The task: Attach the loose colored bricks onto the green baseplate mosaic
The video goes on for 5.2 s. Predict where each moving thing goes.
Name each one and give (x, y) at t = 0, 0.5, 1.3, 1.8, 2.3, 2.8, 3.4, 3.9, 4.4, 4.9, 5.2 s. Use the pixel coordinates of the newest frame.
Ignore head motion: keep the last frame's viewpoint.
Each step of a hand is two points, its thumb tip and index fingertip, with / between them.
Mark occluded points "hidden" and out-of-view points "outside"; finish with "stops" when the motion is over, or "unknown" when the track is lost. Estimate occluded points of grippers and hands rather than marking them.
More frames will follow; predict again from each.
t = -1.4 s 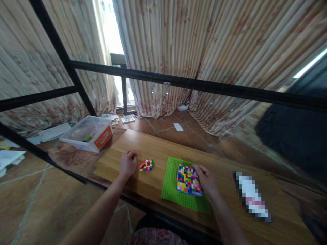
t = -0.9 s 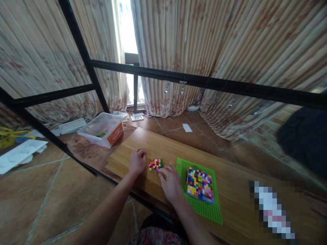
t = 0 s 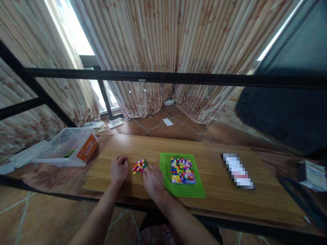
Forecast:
small green brick: hidden (146, 163) (147, 166) (168, 172) (190, 160) (187, 159) (189, 157) hidden hidden hidden hidden
right hand: (147, 172)/(144, 174) (149, 168)/(145, 165) (149, 169)/(146, 170) (172, 175)/(165, 174) (191, 160)/(189, 161) (188, 160)/(186, 162) (190, 157)/(188, 157) (188, 157)/(184, 161) (193, 157)/(189, 157) (166, 172)/(161, 171) (151, 172)/(146, 172)

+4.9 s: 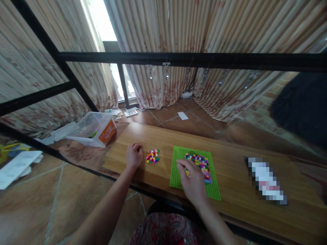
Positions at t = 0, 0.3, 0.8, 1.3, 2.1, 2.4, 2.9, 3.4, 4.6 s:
small green brick: hidden hidden (158, 160) (160, 160) (210, 158) (204, 155) stops
right hand: (180, 165)/(175, 164) (163, 164)/(158, 162) (159, 160)/(155, 159) (163, 162)/(159, 165) (212, 158)/(208, 158) (206, 156)/(202, 155) (208, 157)/(203, 155) (207, 157)/(204, 153) (207, 157)/(206, 151)

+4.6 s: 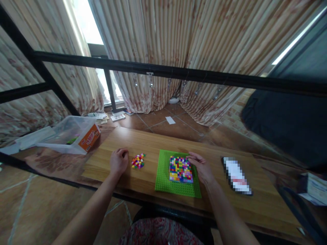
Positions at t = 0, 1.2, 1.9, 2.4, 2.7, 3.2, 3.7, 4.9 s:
small green brick: (145, 154) (146, 158) (160, 199) (176, 184) (184, 177) (196, 165) (190, 160) hidden
small yellow brick: hidden hidden hidden (172, 213) (176, 218) (179, 232) (176, 224) (179, 216)
left hand: (126, 153)/(129, 152) (126, 153)/(130, 152) (161, 200)/(160, 205) (171, 213)/(166, 219) (178, 218)/(173, 221) (185, 238)/(179, 238) (180, 226)/(177, 227) (182, 215)/(179, 217)
right hand: (189, 159)/(189, 153) (148, 159)/(145, 160) (161, 202)/(158, 203) (172, 221)/(171, 220) (187, 213)/(180, 208) (198, 166)/(196, 166) (190, 159)/(189, 159) (196, 170)/(194, 169)

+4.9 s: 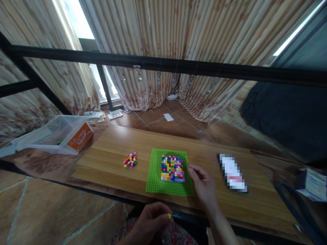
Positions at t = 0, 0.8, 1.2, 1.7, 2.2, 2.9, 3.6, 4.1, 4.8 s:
small yellow brick: (170, 216) (172, 190) (187, 170) (183, 161) (182, 161) (181, 160) hidden hidden hidden
left hand: (172, 216)/(171, 216) (175, 191)/(173, 198) (164, 175)/(159, 166) (171, 170)/(163, 154) (170, 172)/(163, 155) (170, 172)/(163, 154) (170, 172)/(164, 155) (134, 166)/(136, 158) (137, 164)/(139, 163)
right hand: (189, 168)/(187, 167) (175, 198)/(171, 193) (187, 173)/(185, 171) (184, 162)/(182, 161) (182, 161)/(183, 159) (181, 159)/(183, 155) (180, 163)/(183, 159) (185, 164)/(184, 161) (187, 163)/(186, 161)

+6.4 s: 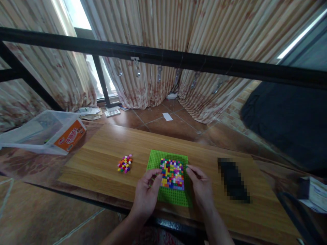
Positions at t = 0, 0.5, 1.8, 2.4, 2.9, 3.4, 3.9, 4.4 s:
left hand: (163, 176)/(163, 173) (163, 176)/(161, 162) (163, 177)/(162, 163) (163, 177)/(162, 163) (164, 178)/(163, 163) (132, 176)/(135, 170) (122, 174)/(126, 172) (121, 172)/(124, 171)
right hand: (187, 170)/(187, 168) (184, 167)/(186, 166) (183, 167)/(185, 166) (184, 165)/(185, 163) (183, 166)/(184, 164) (189, 168)/(190, 166) (197, 180)/(197, 178) (194, 185)/(193, 182)

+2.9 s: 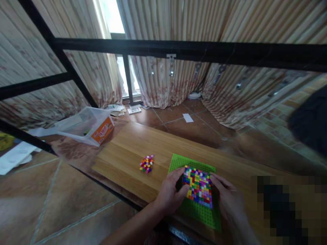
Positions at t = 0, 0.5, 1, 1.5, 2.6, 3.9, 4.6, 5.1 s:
small dark brick: hidden hidden hidden hidden (216, 183) (210, 176) hidden hidden
left hand: (187, 186)/(187, 169) (154, 177)/(156, 171) (144, 172)/(148, 170) (143, 170)/(146, 169) (185, 185)/(183, 177) (184, 188)/(183, 179) (144, 173)/(145, 170) (148, 171)/(150, 170)
right hand: (210, 176)/(210, 174) (219, 181)/(218, 178) (229, 198)/(229, 195) (227, 204)/(223, 199) (218, 185)/(216, 183) (210, 179)/(211, 175) (228, 200)/(227, 196) (225, 202)/(222, 197)

